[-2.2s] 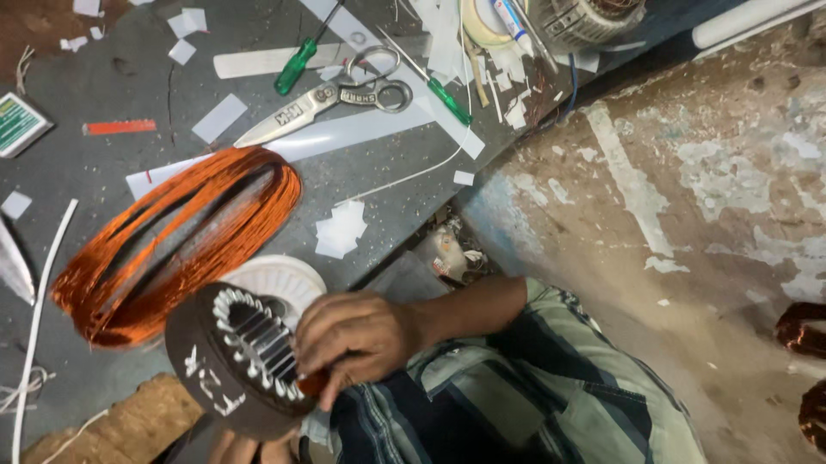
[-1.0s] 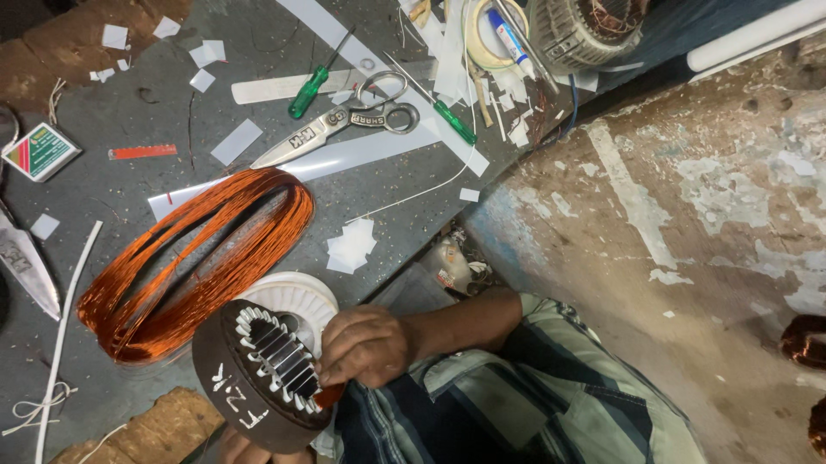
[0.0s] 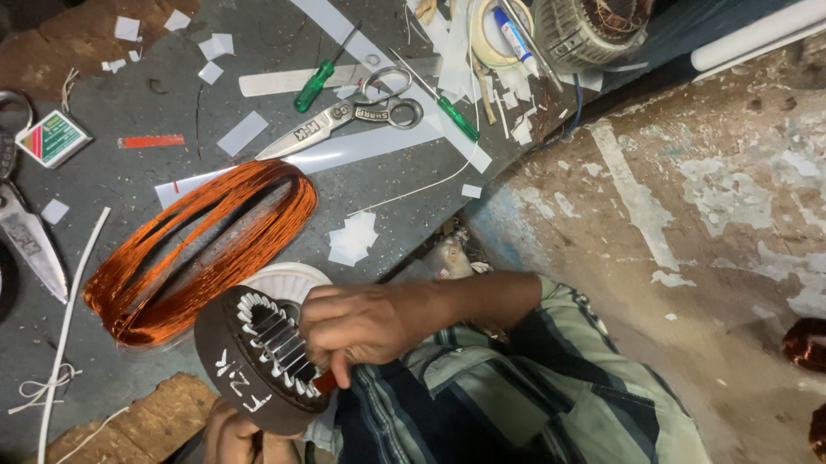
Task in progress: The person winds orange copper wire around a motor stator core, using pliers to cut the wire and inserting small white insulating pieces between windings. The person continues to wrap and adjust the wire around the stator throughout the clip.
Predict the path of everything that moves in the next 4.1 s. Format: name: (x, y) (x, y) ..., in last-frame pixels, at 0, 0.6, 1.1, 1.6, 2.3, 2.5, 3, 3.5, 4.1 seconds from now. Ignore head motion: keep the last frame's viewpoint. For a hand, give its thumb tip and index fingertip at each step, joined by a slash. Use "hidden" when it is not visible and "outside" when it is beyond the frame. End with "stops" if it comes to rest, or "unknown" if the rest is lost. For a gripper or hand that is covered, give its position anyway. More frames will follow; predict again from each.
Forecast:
dark stator core marked FZK: (262, 360) (259, 355) (253, 353) (256, 350) (250, 342) (253, 340) (249, 335) stops
left hand: (287, 408)/(273, 413) (298, 397)/(273, 398) (276, 388)/(267, 385) (297, 386)/(274, 377) (293, 370)/(246, 374) (297, 372)/(253, 366) (261, 375)/(242, 367) (289, 390)/(281, 380) (293, 403)/(290, 391)
right hand: (341, 393)/(325, 363) (332, 391)/(324, 359) (319, 355)/(314, 353) (322, 347)/(321, 347) (312, 353)/(313, 342) (315, 351)/(316, 341) (324, 361)/(317, 336) (325, 426)/(310, 417) (317, 398)/(299, 401)

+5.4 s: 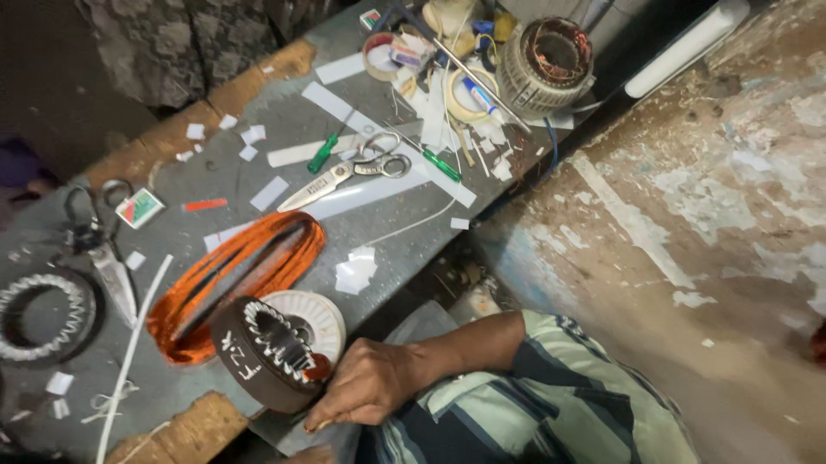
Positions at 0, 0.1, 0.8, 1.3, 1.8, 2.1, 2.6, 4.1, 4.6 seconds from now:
dark stator core marked FZK: (268, 353) (268, 353) (268, 353) (268, 353) (268, 353) (268, 353) (268, 353) (233, 376) (231, 375)
left hand: (304, 414)/(295, 402) (301, 413)/(291, 401) outside/(326, 462) outside outside/(309, 463) outside/(308, 454) (317, 434)/(307, 425) (312, 444)/(178, 411) (307, 417)/(197, 404)
right hand: (328, 424)/(313, 424) (327, 430)/(312, 429) (321, 445)/(308, 436) (332, 440)/(313, 450) (330, 437)/(307, 449) (323, 446)/(312, 443) (314, 444)/(305, 432) (307, 373)/(286, 362) (311, 372)/(292, 365)

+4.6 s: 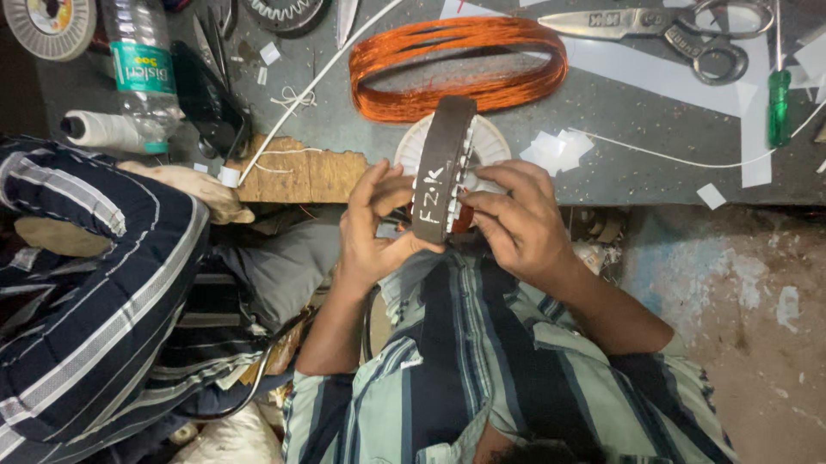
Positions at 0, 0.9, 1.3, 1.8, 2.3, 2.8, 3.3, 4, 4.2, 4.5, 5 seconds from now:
dark stator core marked FZK: (443, 170) (432, 148) (432, 148) (432, 148) (432, 148) (432, 148) (432, 148) (434, 144) (433, 146) (435, 145) (441, 137)
orange copper wire coil: (457, 68) (420, 48) (456, 27) outside (319, 9) (306, 143) (461, 137) (480, 133) (480, 132) (479, 134) (486, 126)
left hand: (444, 248)/(381, 163) outside (429, 37)/(442, 27) (336, 115)/(342, 98) (402, 84)/outside (378, 146)/(360, 88) (416, 159)/(420, 131) (409, 160)/(417, 143) (409, 158)/(417, 140) (402, 158)/(409, 143) (441, 215)/(398, 132)
right hand: (476, 217)/(470, 199) (444, 40)/(445, 19) (512, 4)/outside outside outside (532, 132)/(511, 118) (540, 157)/(555, 154) (478, 167)/(476, 153) (470, 168)/(471, 151) (472, 164)/(470, 154) (499, 175)/(468, 152)

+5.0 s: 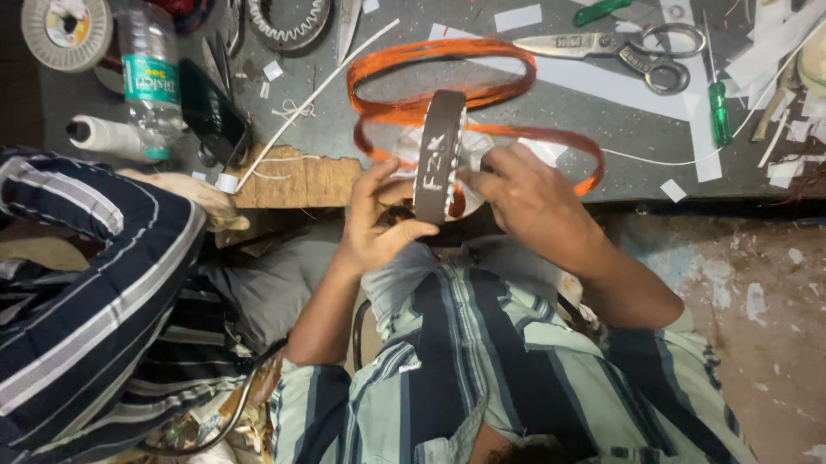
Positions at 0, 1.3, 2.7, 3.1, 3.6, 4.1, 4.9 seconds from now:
dark stator core marked FZK: (439, 157) (432, 161) (434, 162) (440, 172) (493, 169) (523, 157) (512, 143)
orange copper wire coil: (479, 150) (482, 154) (502, 170) (516, 169) (539, 167) (496, 153) (522, 184)
left hand: (439, 233)/(397, 155) (393, 154)/(388, 117) (408, 146)/(417, 127) (419, 164)/(431, 133) (401, 147)/(411, 118) (430, 179)/(439, 176) (429, 173)/(433, 167)
right hand: (493, 194)/(462, 173) (488, 197)/(475, 182) (496, 143)/(473, 138) (612, 171)/(595, 146) (663, 152)/(666, 124) (569, 132)/(569, 121) (560, 127)/(551, 117)

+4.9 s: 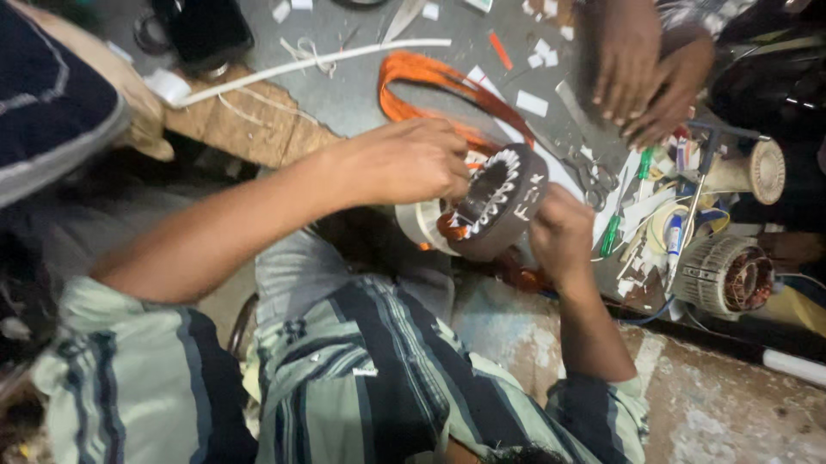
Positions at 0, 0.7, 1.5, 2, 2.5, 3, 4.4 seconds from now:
dark stator core marked FZK: (501, 202) (499, 193) (507, 193) (510, 197) (520, 197) (503, 196) (419, 170)
orange copper wire coil: (497, 238) (466, 207) (466, 185) (465, 186) (471, 187) (463, 192) (472, 260)
left hand: (440, 194)/(443, 190) (453, 201)/(480, 181) (455, 174)/(491, 116) (456, 180)/(489, 136) (486, 157)/(499, 137) (471, 202)/(463, 127) (504, 230)/(519, 221)
right hand: (524, 206)/(523, 196) (511, 209)/(511, 191) (501, 197)/(501, 169) (492, 206)/(505, 169) (496, 207)/(513, 173) (499, 211)/(508, 180) (527, 298)/(516, 293)

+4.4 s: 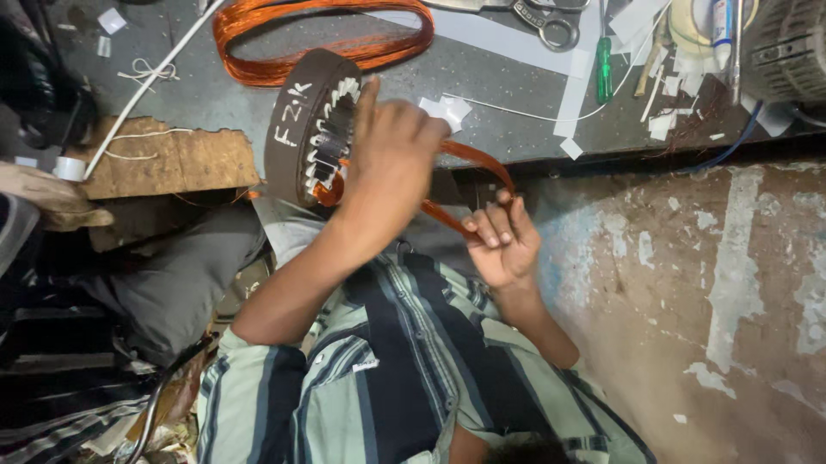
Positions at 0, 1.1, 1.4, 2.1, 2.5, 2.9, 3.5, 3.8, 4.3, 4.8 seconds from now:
dark stator core marked FZK: (311, 129) (359, 128) (359, 128) (364, 132) (366, 135) (364, 129) (377, 118) stops
orange copper wire coil: (447, 184) (384, 184) (414, 169) (399, 149) (399, 160) (405, 156) (424, 152) stops
small white insulating piece: hidden hidden hidden hidden hidden hidden hidden (493, 128) (454, 176) (415, 223)
left hand: (432, 146)/(447, 125) (369, 217)/(369, 215) (312, 239)/(286, 204) (318, 138)/(323, 121) (313, 151)/(324, 128) (320, 154)/(326, 128) (258, 191)/(230, 167) (331, 271)/(319, 260) (417, 233)/(412, 218) (404, 230)/(406, 211)
right hand: (525, 199)/(507, 199) (385, 192)/(374, 156) (402, 163)/(408, 151) (402, 167)/(405, 146) (406, 169)/(399, 150) (409, 169)/(399, 148) (502, 149)/(503, 119) (485, 162)/(501, 126) (460, 214)/(457, 210) (431, 233)/(436, 219)

